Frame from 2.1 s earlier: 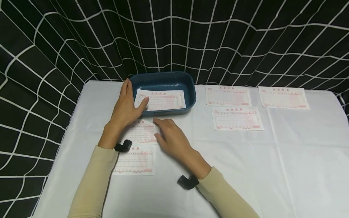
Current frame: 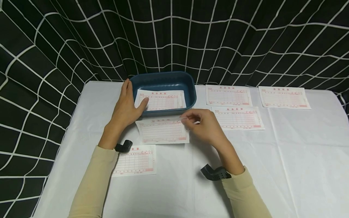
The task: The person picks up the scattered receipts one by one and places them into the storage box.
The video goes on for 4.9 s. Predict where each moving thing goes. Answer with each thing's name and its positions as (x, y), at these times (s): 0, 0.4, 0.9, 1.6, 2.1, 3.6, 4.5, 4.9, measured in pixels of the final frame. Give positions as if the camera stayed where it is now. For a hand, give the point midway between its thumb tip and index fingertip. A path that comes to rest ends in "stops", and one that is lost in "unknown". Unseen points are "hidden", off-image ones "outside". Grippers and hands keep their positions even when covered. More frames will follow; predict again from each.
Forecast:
white receipt with red print: (164, 131) (171, 128) (182, 108) (174, 96) (170, 98) (161, 100) stops
right hand: (190, 120) (197, 117) (209, 101) (195, 87) (193, 83) (164, 134) (155, 151) (159, 150)

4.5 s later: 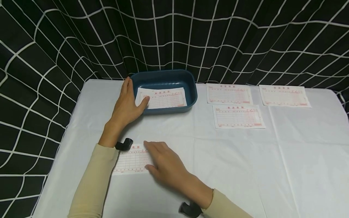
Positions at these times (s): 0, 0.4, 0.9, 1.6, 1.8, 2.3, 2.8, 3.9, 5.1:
white receipt with red print: (133, 159) (133, 159) (134, 160) (136, 164) (141, 164) (147, 164) (154, 158) (178, 99) (159, 93)
right hand: (156, 149) (160, 148) (160, 149) (165, 152) (168, 150) (174, 146) (181, 141) (207, 99) (174, 84)

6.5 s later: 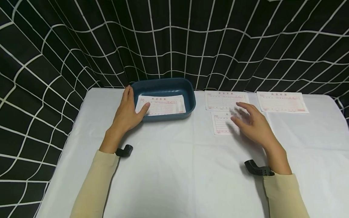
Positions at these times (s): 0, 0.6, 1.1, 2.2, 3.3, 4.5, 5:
white receipt with red print: (227, 123) (227, 123) (237, 123) (237, 121) (236, 119) (180, 97) (170, 101)
right hand: (235, 110) (246, 117) (249, 117) (254, 120) (257, 117) (205, 95) (193, 93)

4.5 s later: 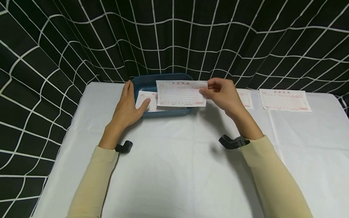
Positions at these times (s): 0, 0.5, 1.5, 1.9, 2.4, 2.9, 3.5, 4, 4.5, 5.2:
white receipt with red print: (182, 93) (171, 97) (164, 101) stops
white receipt with red print: (244, 99) (244, 99) (244, 99) (244, 99) (244, 99) (228, 95) (228, 96) (228, 96) (228, 97) (223, 95)
right hand: (207, 92) (194, 89) (220, 87) (236, 90) (237, 95) (238, 96) (241, 94) (244, 96) stops

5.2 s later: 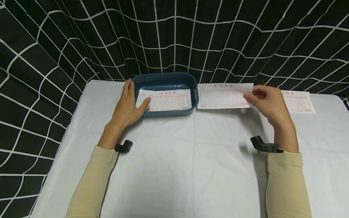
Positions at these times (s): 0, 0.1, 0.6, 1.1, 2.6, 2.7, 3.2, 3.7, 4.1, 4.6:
white receipt with red print: (225, 96) (227, 90) (214, 83) (165, 90) (164, 101) stops
white receipt with red print: (296, 102) (296, 102) (296, 102) (296, 102) (296, 102) (296, 102) (296, 102) (296, 102) (286, 100) (286, 100)
right hand: (246, 96) (247, 92) (237, 88) (189, 89) (244, 91) (250, 93) (285, 94) (296, 98) stops

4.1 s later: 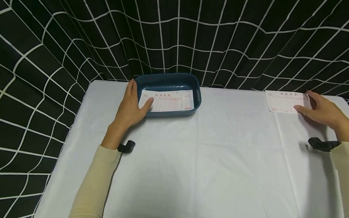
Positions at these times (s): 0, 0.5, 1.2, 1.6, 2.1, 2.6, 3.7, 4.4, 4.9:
white receipt with red print: (290, 102) (290, 102) (284, 105) (270, 104) (236, 94) (183, 92) (168, 101) stops
right hand: (300, 99) (300, 100) (302, 105) (288, 105) (259, 97) (209, 90) (211, 84) (236, 99) (234, 101)

